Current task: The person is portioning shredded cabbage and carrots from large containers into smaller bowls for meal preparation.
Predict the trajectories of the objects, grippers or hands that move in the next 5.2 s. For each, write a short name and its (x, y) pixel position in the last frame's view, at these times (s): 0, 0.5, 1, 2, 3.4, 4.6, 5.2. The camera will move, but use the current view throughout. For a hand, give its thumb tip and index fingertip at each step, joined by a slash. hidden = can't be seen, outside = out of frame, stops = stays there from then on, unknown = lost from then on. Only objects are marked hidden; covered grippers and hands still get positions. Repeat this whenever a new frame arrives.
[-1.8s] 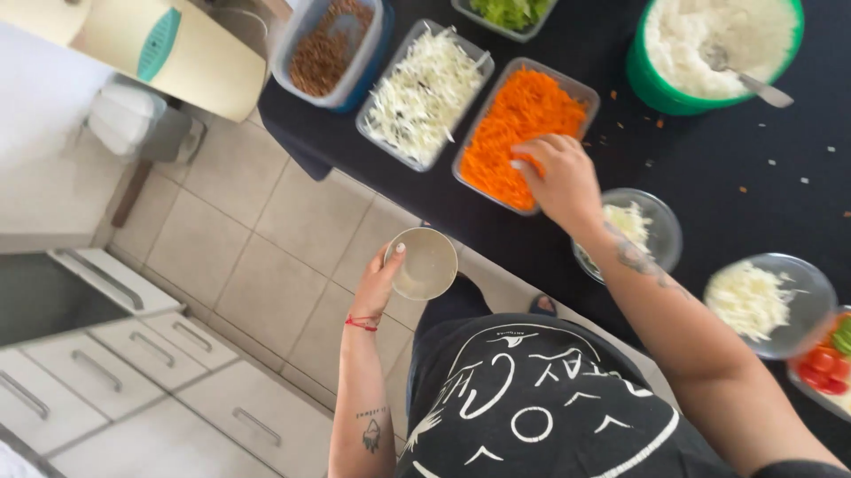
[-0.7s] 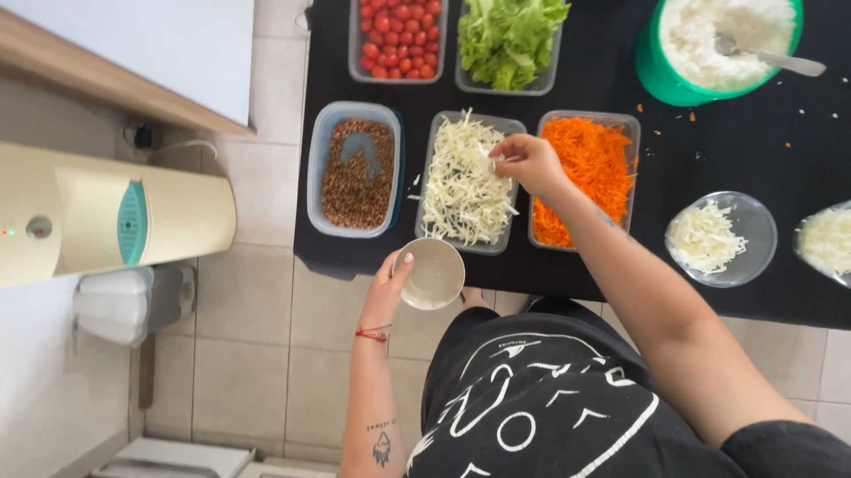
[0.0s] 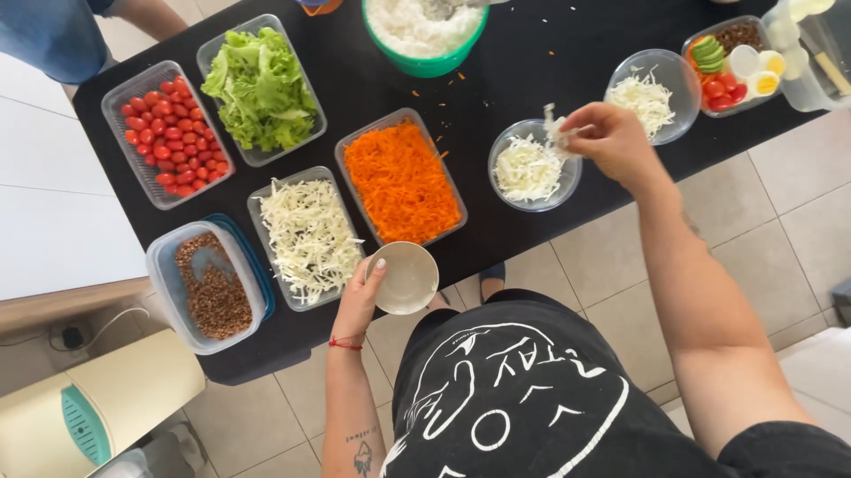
small beige cup: (403, 278) (457, 291) (471, 298) (479, 295) (273, 426) (519, 254) (551, 229)
pinch of shredded cabbage: (555, 130) (532, 153) hidden hidden hidden hidden hidden
pinch of shredded cabbage: hidden hidden hidden hidden (268, 240) (707, 61) (648, 79)
left hand: (384, 260)/(386, 252) (438, 272)/(435, 265) (455, 283)/(450, 274) (462, 281)/(457, 272) (237, 425)/(255, 412) (507, 233)/(504, 231) (538, 207)/(526, 205)
right hand: (560, 153)/(558, 126) (551, 165)/(535, 151) (537, 177)/(514, 167) (554, 184)/(526, 173) (279, 247)/(271, 235) (714, 75)/(719, 63) (662, 92)/(653, 81)

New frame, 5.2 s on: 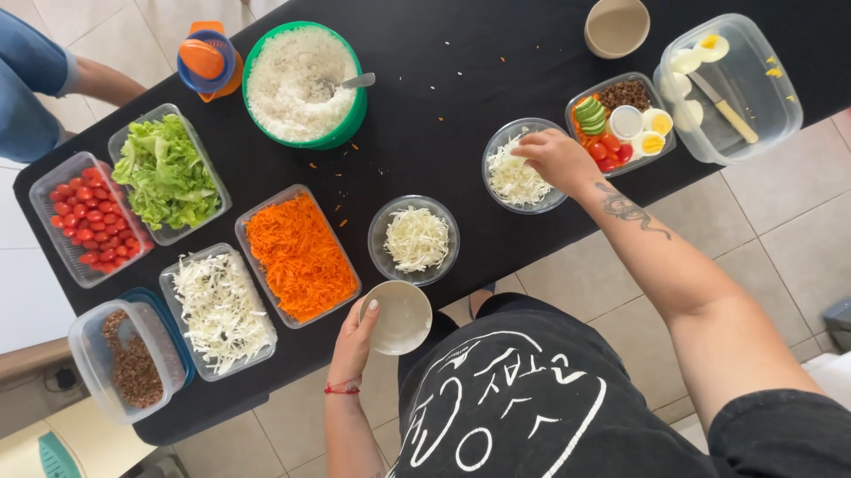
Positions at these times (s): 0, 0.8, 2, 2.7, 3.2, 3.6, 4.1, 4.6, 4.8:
small beige cup: (396, 317) (408, 308) (354, 346) (249, 350) (229, 353) (184, 379) (170, 400) (176, 364) (184, 338)
left hand: (373, 301)/(379, 290) (386, 292)/(389, 279) (309, 349)/(337, 329) (225, 356)/(232, 321) (197, 360)/(212, 330) (144, 389)/(167, 361) (126, 414)/(156, 383) (138, 376)/(160, 351) (148, 348)/(168, 328)
right hand: (530, 162)/(519, 152) (549, 157)/(542, 153) (540, 163)/(536, 156) (270, 337)/(272, 325) (410, 274)/(406, 261) (296, 307)/(272, 274) (289, 322)/(253, 281) (297, 298)/(275, 277) (303, 296)/(282, 274)

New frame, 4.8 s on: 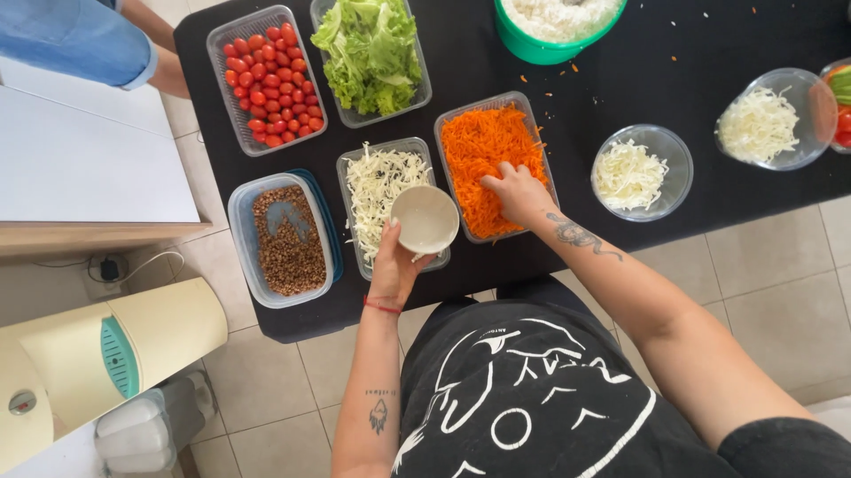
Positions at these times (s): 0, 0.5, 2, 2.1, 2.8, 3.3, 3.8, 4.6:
small beige cup: (424, 219) (470, 186) (447, 186) (460, 180) (493, 166) (467, 169) (449, 179) (490, 175)
portion of shredded carrot: hidden (501, 165) (446, 186) (459, 179) (494, 160) (467, 168) (449, 177) (491, 171)
left hand: (396, 219)/(399, 207) (452, 192)/(447, 170) (428, 195)/(423, 173) (440, 189)/(435, 167) (472, 176)/(469, 154) (446, 180)/(443, 158) (429, 188)/(426, 166) (468, 182)/(465, 158)
right hand: (506, 211)/(489, 184) (505, 186)/(492, 153) (507, 191)/(497, 165) (515, 182)/(506, 152) (499, 189)/(476, 168) (529, 175)/(515, 165) (511, 205)/(501, 186) (499, 196)/(479, 176)

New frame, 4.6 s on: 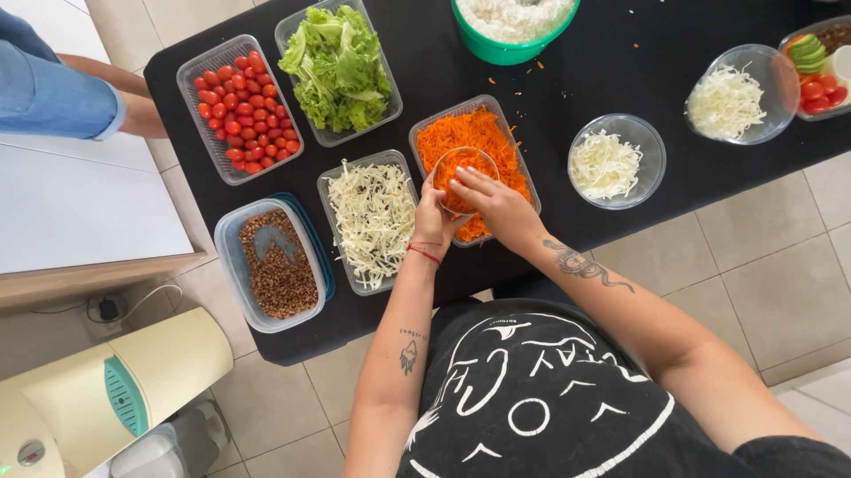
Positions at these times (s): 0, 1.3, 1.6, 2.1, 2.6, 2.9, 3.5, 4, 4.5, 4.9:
small beige cup: (465, 181) (434, 188) (435, 190) (528, 185) (675, 133) (716, 110) (573, 193) (562, 203) (568, 200) (569, 198)
portion of shredded carrot: (464, 178) (434, 188) (434, 189) (532, 181) (676, 151) (671, 155) (633, 162) (619, 164) stops
left hand: (444, 190)/(440, 167) (414, 201)/(412, 178) (413, 200)/(412, 173) (501, 189)/(500, 160) (582, 189)/(563, 172) (591, 198)/(579, 191) (568, 209)/(540, 192) (556, 224)/(530, 206) (560, 221)/(534, 203) (560, 217)/(536, 199)
right hand: (476, 202)/(453, 185) (494, 190)/(489, 182) (491, 190)/(486, 176) (569, 175)/(553, 162) (682, 167)/(692, 127) (716, 149)/(741, 110) (646, 163)/(644, 136) (638, 166)/(624, 157) (616, 166)/(603, 156) (608, 185)/(605, 179)

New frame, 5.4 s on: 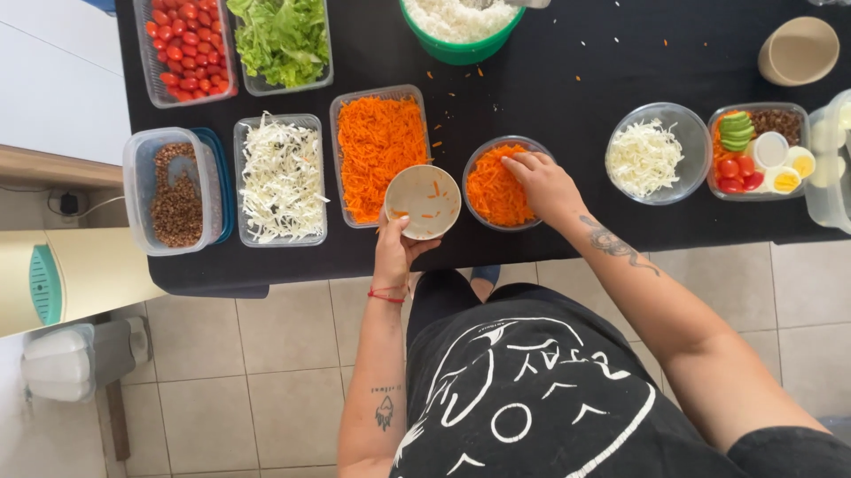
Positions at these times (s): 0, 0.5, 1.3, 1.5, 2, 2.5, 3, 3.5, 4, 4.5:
small beige cup: (422, 202) (374, 223) (272, 222) (276, 199) (333, 144) (354, 144) (327, 141) (354, 144) (358, 140) (331, 141)
portion of shredded carrot: hidden hidden hidden hidden (370, 128) (345, 141) (329, 141) (347, 142) (352, 133) (333, 142)
left hand: (404, 219)/(394, 198) (361, 237)/(351, 220) (251, 234)/(252, 217) (253, 210)/(254, 194) (316, 160)/(310, 130) (341, 169)/(337, 130) (312, 166)/(306, 126) (339, 168)/(337, 128) (343, 167)/(341, 129) (317, 168)/(312, 130)
right hand: (522, 183)/(505, 163) (521, 190)/(513, 182) (346, 171)/(341, 126) (348, 168)/(344, 126) (371, 150)/(368, 112) (356, 163)/(340, 111) (389, 184)/(379, 166) (359, 155)/(347, 128) (356, 169)/(329, 142) (382, 192)/(381, 157)

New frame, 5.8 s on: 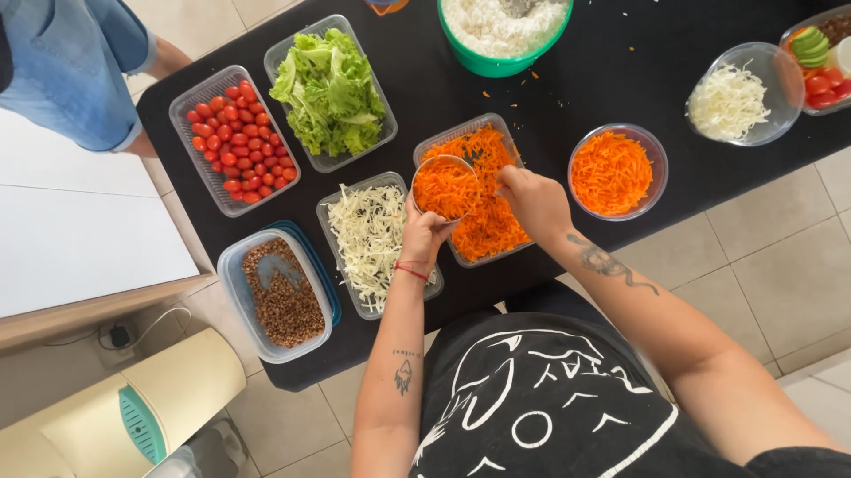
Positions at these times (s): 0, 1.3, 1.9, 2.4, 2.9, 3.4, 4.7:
small beige cup: (445, 189) (707, 146) (837, 63) (832, 90) (720, 154) stops
portion of shredded carrot: (445, 189) (705, 145) (805, 95) outside (796, 74) (792, 78) (787, 78)
left hand: (442, 223)/(420, 185) (698, 173)/(679, 118) (788, 141)/(753, 106) (819, 95)/(762, 81) (718, 165)/(681, 144) stops
right hand: (497, 197)/(498, 186) (749, 154)/(727, 138) (834, 100)/(843, 72) outside (764, 111)/(751, 97) (765, 127)/(758, 118) (764, 109)/(750, 99)

